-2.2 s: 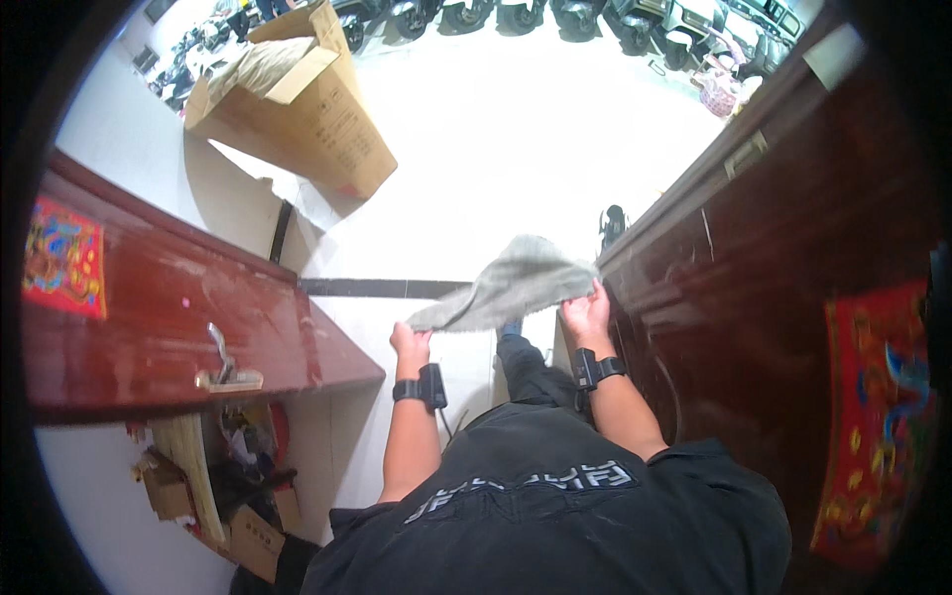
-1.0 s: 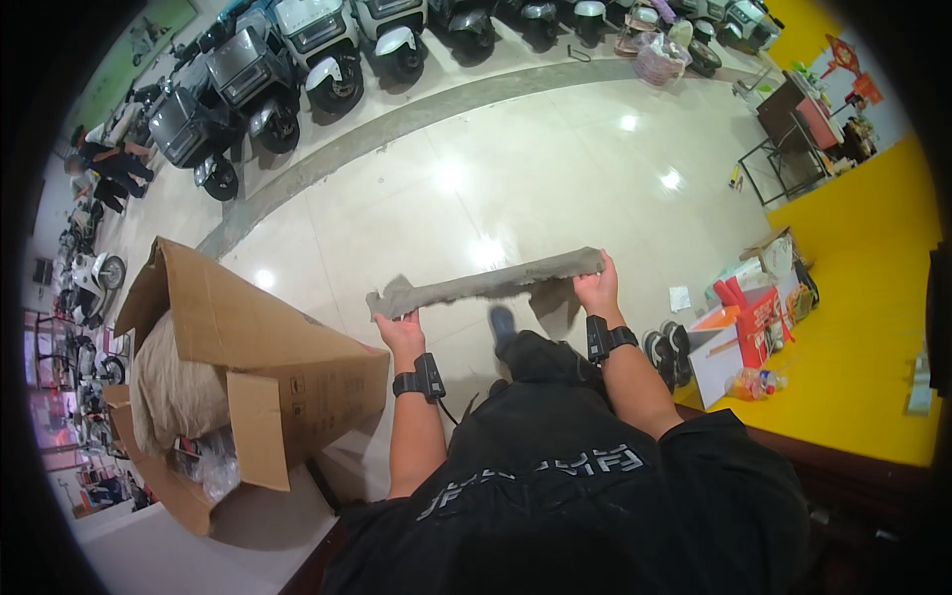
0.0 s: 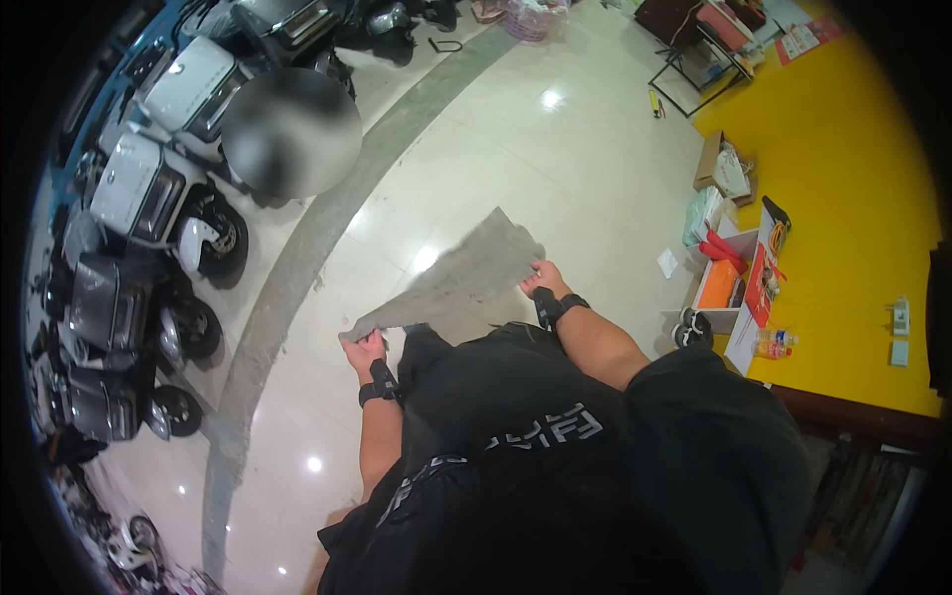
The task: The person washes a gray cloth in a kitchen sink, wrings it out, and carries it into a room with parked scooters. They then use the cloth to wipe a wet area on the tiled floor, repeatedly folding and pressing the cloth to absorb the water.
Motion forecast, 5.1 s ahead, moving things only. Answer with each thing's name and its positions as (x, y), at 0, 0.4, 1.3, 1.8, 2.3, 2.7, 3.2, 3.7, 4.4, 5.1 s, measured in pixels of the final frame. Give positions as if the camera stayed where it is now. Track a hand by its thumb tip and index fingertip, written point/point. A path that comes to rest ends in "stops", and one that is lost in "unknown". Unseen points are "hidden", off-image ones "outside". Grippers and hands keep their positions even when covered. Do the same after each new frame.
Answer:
gray cloth: (461, 283) (425, 232) (503, 141) (516, 102) (475, 142) (434, 184) (379, 265) (351, 340) (256, 529) (298, 590)
large open cardboard box: (317, 570) (317, 570) (317, 570) (317, 570) (317, 570) (317, 570) (317, 570) (317, 570) (317, 570) outside
left hand: (338, 339)/(351, 326) (317, 230)/(334, 225) (449, 76)/(451, 85) (545, 65)/(547, 69) (560, 134)/(563, 151) (514, 191)/(528, 207) (467, 290)/(474, 305) (447, 374)/(457, 384) (264, 522)/(264, 524) outside
right hand: (531, 263)/(528, 264) (524, 226)/(519, 227) (541, 197)/(544, 197) (492, 147)/(501, 174) (401, 152)/(404, 154) (357, 165)/(351, 173) (306, 222)/(298, 225) (276, 320)/(275, 318) (261, 514)/(264, 514) outside

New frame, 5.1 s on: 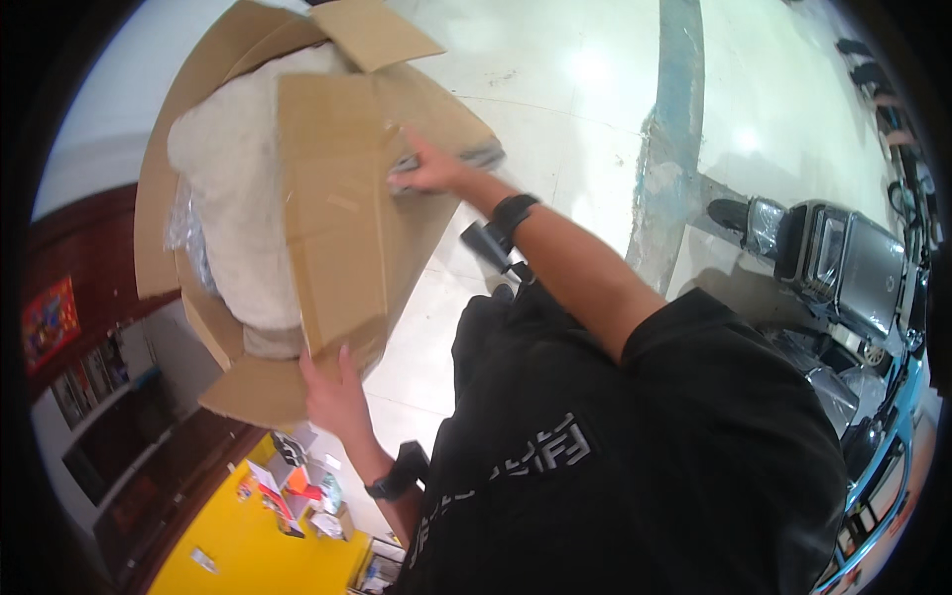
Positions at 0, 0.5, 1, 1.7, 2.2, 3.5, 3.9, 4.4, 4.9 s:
gray cloth: (446, 161) (378, 200) (416, 175) (536, 61) (587, 40) (555, 46) (470, 26) (490, 61) (511, 71)
large open cardboard box: (312, 208) (307, 214) (309, 211) (382, 152) stops
left hand: (346, 348)/(303, 350) (322, 364)/(282, 371) (328, 363)/(299, 370) (485, 151)/(457, 121) (570, 67)/(568, 54) (475, 110)/(460, 118) (460, 97)/(441, 101) (474, 90)/(459, 88) (503, 87)/(485, 85)
right hand: (394, 181)/(415, 125) (366, 198)/(398, 159) (375, 195)/(383, 185) (523, 87)/(527, 95) (600, 11)/(592, 15) outside/(600, 5) outside (528, 47)/(517, 44) (517, 64)/(503, 60)

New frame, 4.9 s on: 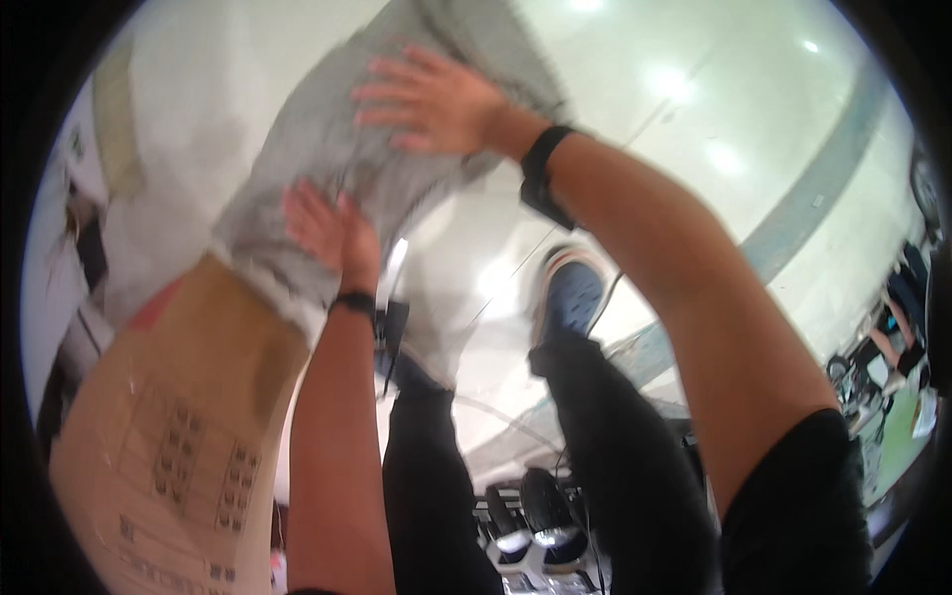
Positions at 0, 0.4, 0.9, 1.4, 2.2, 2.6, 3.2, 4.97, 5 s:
gray cloth: (379, 149) (566, 103) (614, 205) (429, 215) (555, 311) (480, 316) (459, 366) (402, 418) (397, 419)
left hand: (346, 189)/(301, 178) (569, 132)/(548, 87) (615, 154)/(644, 123) (375, 171)/(360, 130) (561, 314)/(578, 288) (443, 274)/(446, 243) (447, 369)/(441, 352) (378, 406)/(392, 398) (376, 407)/(389, 400)
right hand: (399, 142)/(362, 117) (646, 93)/(636, 57) (650, 218)/(676, 199) (456, 166)/(465, 119) (615, 328)/(635, 311) (492, 312)/(512, 289) (519, 368)/(529, 351) (433, 423)/(444, 412) (427, 424)/(437, 414)

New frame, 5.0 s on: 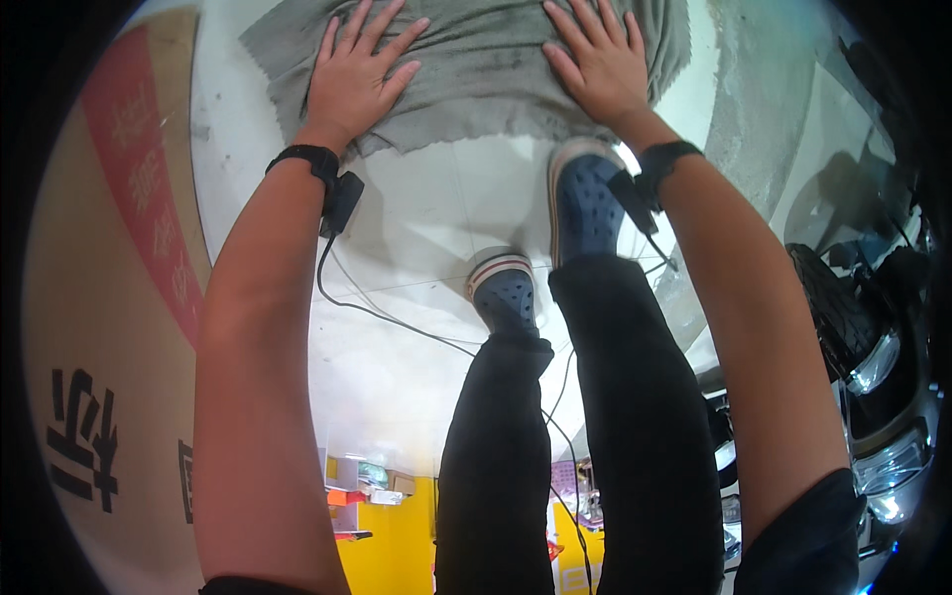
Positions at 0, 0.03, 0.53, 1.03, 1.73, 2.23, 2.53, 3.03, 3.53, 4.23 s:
gray cloth: (476, 67) (467, 73) (401, 146) (545, 112) (567, 150) (600, 147) (507, 150) (396, 177) (518, 203) (500, 198)
left hand: (410, 65)/(412, 13) (405, 68)/(408, 20) (311, 196)/(279, 181) (500, 137)/(489, 90) (513, 125)/(516, 71) (563, 127)/(571, 83) (413, 131)/(390, 95) (364, 271)/(333, 274) (510, 231)/(487, 199) (437, 175)/(441, 139)
right hand: (548, 43)/(550, 1) (538, 51)/(537, 8) (368, 118)/(337, 95) (618, 104)/(611, 66) (639, 124)/(642, 82) (660, 148)/(673, 117) (549, 149)/(549, 112) (363, 227)/(336, 206) (591, 154)/(575, 123) (520, 227)/(528, 194)

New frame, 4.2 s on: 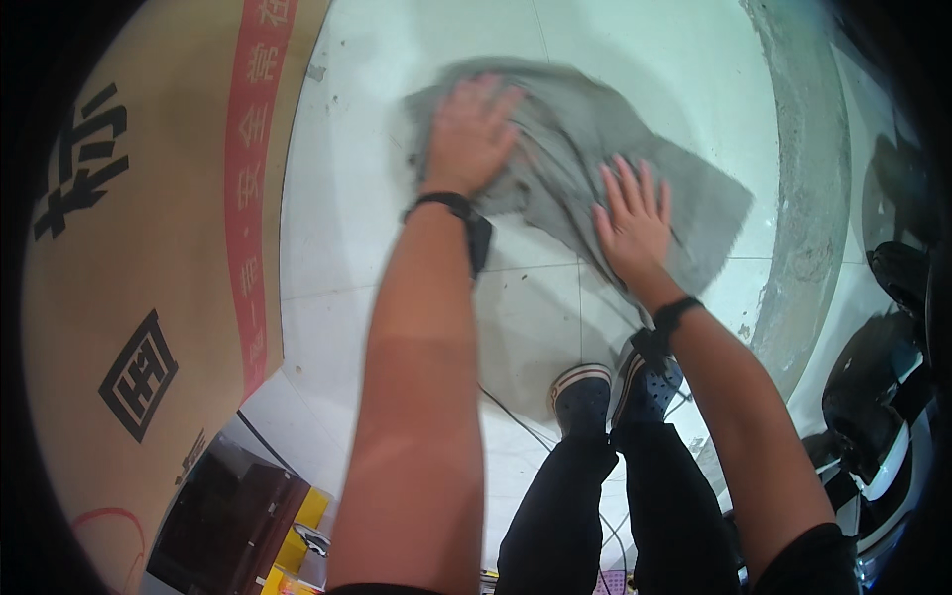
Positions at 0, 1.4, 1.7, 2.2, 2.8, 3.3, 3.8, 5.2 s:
gray cloth: (573, 164) (629, 300) (530, 282) (493, 348) (622, 356) (578, 390) (552, 427) (605, 549)
left hand: (509, 136)/(515, 97) (603, 314)/(617, 282) (462, 273)/(447, 246) (462, 400)/(433, 401) (614, 375)/(605, 351) (538, 397)/(529, 378) (544, 438)/(534, 418) (563, 548)/(558, 530)
right hand: (595, 201)/(601, 163) (658, 343)/(667, 310) (563, 290)/(554, 257) (499, 381)/(473, 370) (689, 341)/(687, 321) (606, 403)/(616, 382) (540, 445)/(531, 420) (621, 585)/(616, 590)

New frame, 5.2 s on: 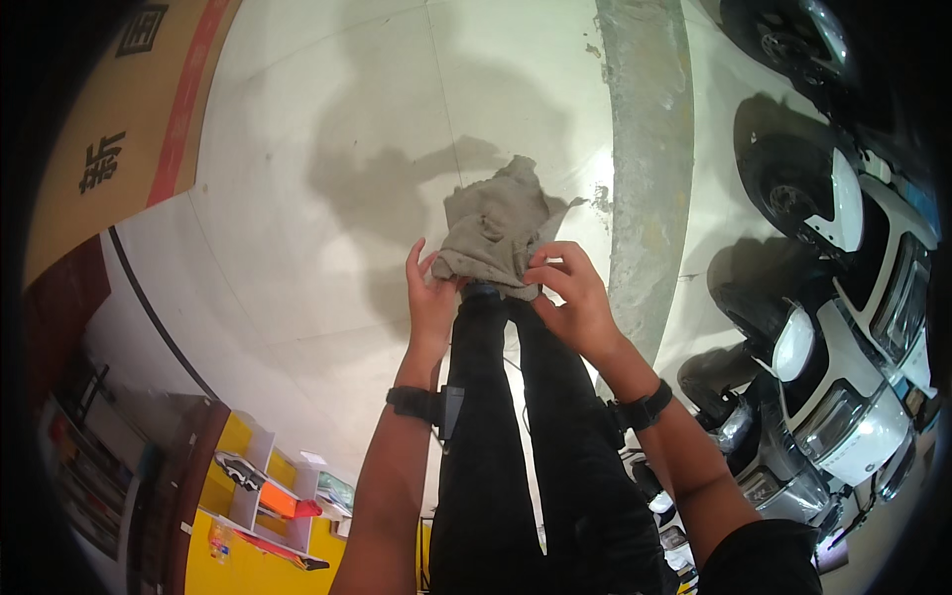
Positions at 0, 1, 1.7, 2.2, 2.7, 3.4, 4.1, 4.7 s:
gray cloth: (498, 231) (481, 253) (480, 276) (477, 288) (472, 296) (469, 323) (471, 281) (411, 319)
left hand: (450, 270)/(439, 241) (421, 262)/(438, 248) (382, 298)/(391, 305) (369, 325)/(360, 326) (395, 349)/(345, 309) (397, 362)/(364, 312) (383, 352)/(356, 316) (333, 388)/(327, 361)
right hand: (542, 295)/(531, 280) (539, 321)/(528, 308) (568, 320)/(548, 295) (575, 327)/(571, 299) (583, 329)/(577, 313) (563, 349)/(551, 334) (571, 320)/(567, 306) (473, 371)/(464, 338)

